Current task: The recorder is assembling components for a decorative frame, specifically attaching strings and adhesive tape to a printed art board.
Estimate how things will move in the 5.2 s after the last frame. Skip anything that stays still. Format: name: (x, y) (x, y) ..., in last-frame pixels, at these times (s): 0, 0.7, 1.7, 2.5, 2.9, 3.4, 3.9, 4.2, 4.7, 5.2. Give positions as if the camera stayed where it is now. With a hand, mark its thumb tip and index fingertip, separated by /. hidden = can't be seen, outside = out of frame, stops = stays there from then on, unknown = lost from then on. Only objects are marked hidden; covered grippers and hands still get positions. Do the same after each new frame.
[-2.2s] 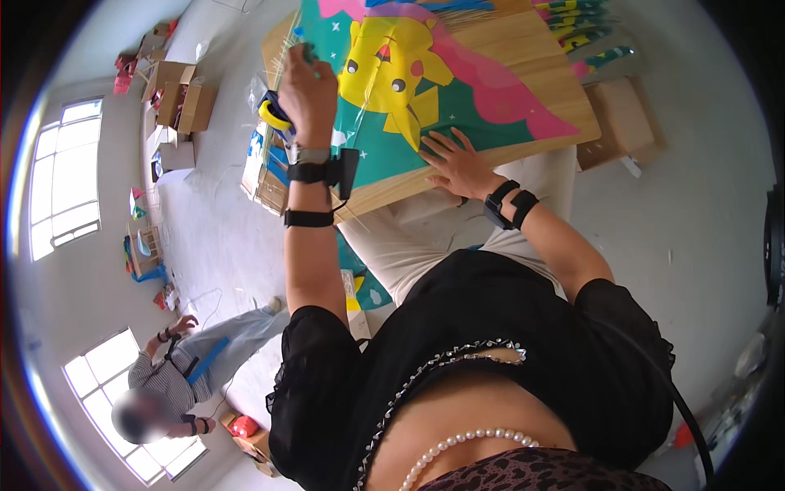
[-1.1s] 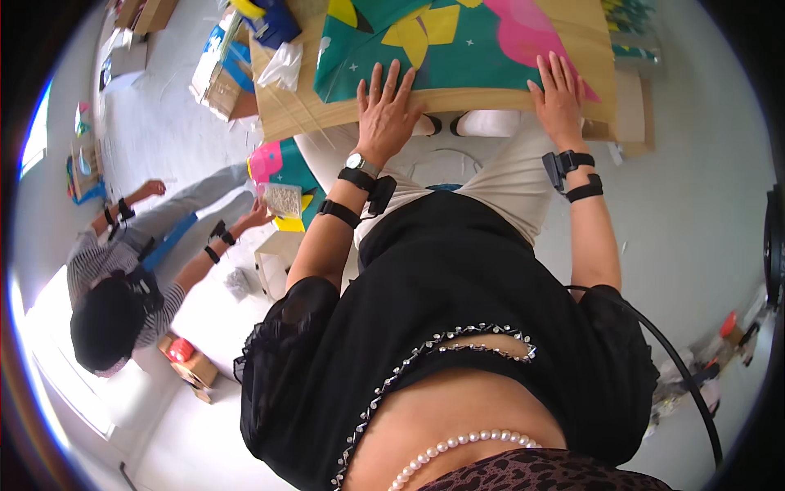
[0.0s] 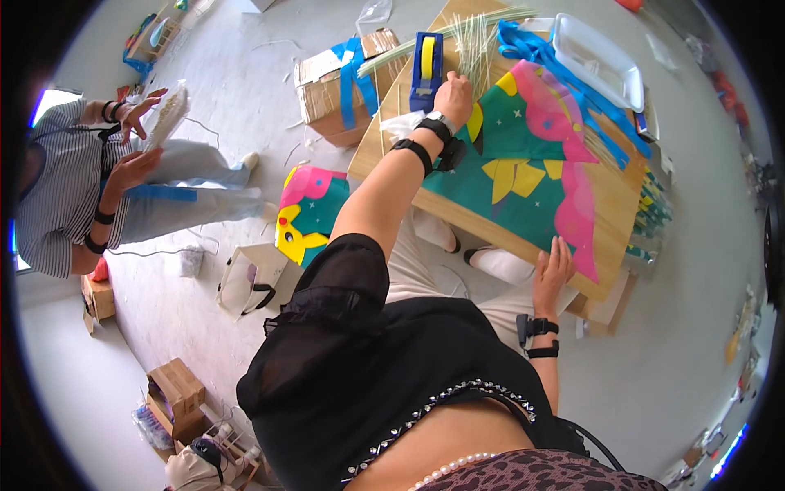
thin white rod with connector: hidden hidden (479, 32) (561, 219) (551, 251) (533, 284) (531, 264) (548, 227) (547, 236) (542, 237)
left hand: (462, 93)/(463, 88) (484, 80)/(479, 78) (480, 48)/(474, 47) (507, 246)/(503, 249) (490, 268)/(489, 270) (479, 288)/(476, 293) (490, 266)/(487, 269) (510, 216)/(513, 213) (507, 221)/(514, 220) (501, 222)/(508, 221)
right hand: (542, 254)/(556, 238) (539, 258)/(552, 242) (540, 258)/(554, 242) (573, 221)/(561, 202) (548, 250)/(538, 247) (528, 282)/(519, 283) (556, 283)/(547, 272) (586, 290)/(582, 282) (589, 278)/(596, 271) (577, 267)/(583, 258)

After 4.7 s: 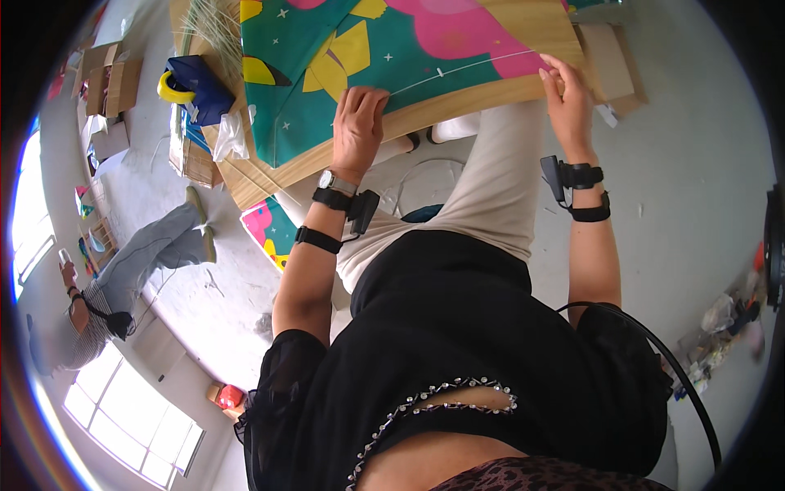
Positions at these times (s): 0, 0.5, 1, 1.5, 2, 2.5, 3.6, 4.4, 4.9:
right hand: (546, 72)/(546, 56) (513, 72)/(508, 57) (452, 89)/(453, 83) (452, 84)/(453, 80) (449, 82)/(451, 80) (445, 84)/(448, 81) (543, 79)/(551, 62) (492, 78)/(489, 64) (453, 83)/(453, 77)

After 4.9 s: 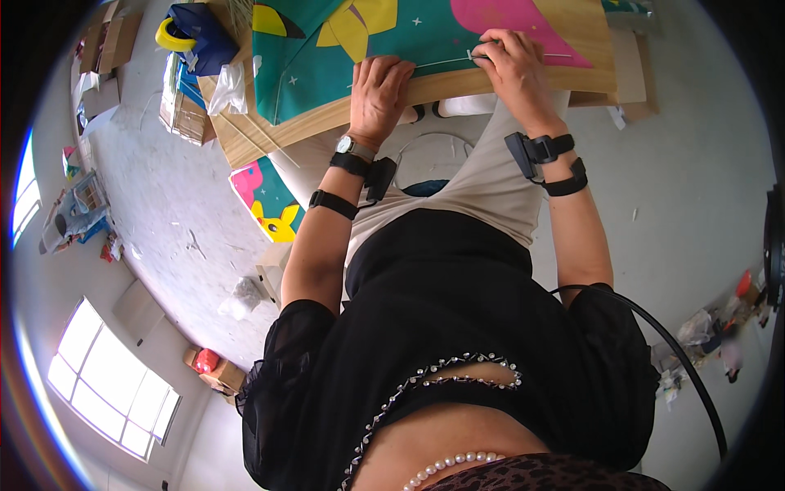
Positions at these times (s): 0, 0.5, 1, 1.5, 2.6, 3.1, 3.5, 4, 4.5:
right hand: (480, 59)/(482, 52) (473, 58)/(475, 53) (473, 58)/(476, 55) (516, 56)/(519, 46) (508, 58)/(510, 49) (473, 60)/(478, 56) (473, 59)/(476, 56) (472, 58)/(475, 55) (537, 54)/(541, 46)

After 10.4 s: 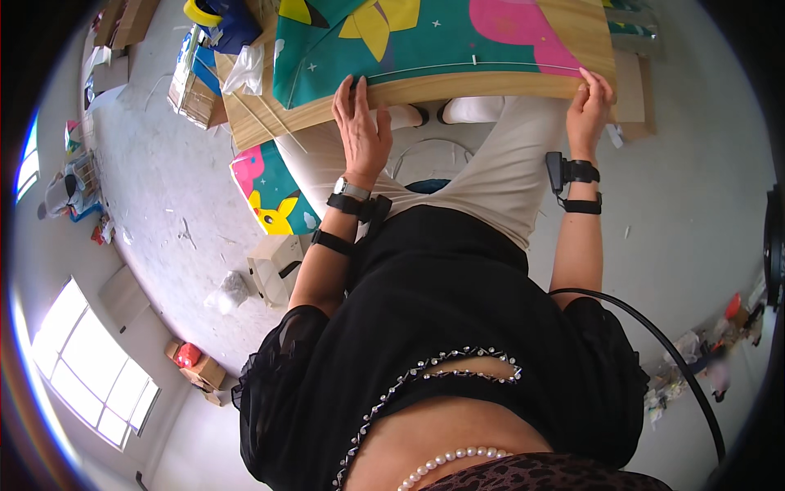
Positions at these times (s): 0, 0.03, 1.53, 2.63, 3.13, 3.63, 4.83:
thin white rod with connector: (473, 63) (474, 63) (473, 63) (474, 63) (443, 71) stops
right hand: (583, 86)/(581, 68) (583, 86)/(581, 68) (580, 86)/(581, 68) (581, 85)/(580, 67) (595, 88)/(595, 69) (621, 85)/(627, 68) (556, 50)/(556, 31)

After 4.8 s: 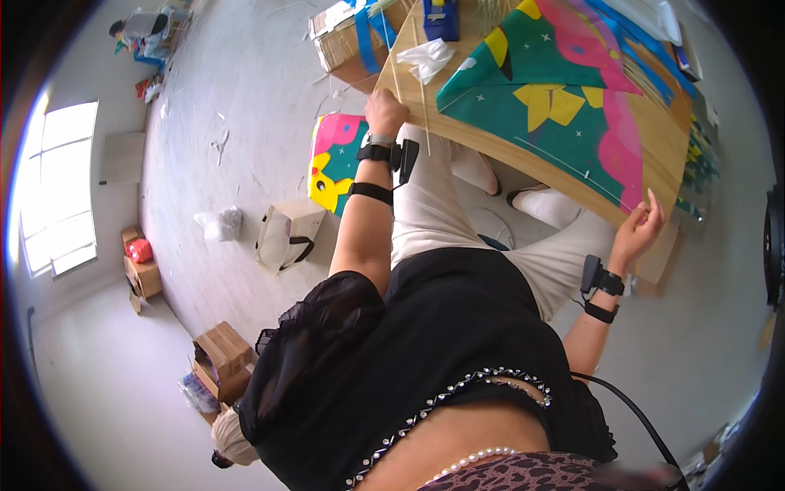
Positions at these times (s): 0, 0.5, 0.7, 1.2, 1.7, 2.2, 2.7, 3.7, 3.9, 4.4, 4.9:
thin bamboo stick: (424, 104) (421, 90) (419, 82) (415, 78) (416, 81) (396, 71) (416, 126) (429, 108) stops
left hand: (400, 107)/(392, 106) (428, 113)/(421, 111) (431, 110)/(428, 109) (428, 108)/(429, 109) (423, 107)/(423, 106) (407, 101)/(403, 99) (424, 148)/(427, 148) (440, 148)/(443, 151) (436, 149)/(440, 152) (437, 147)/(441, 151) (442, 148)/(446, 151)
right hand: (643, 202)/(650, 189) (608, 150)/(610, 133) (578, 129)/(576, 109) (537, 118)/(530, 98) (550, 129)/(544, 110) (568, 140)/(565, 123) (545, 125)/(540, 108) (457, 9)/(461, 13) stops

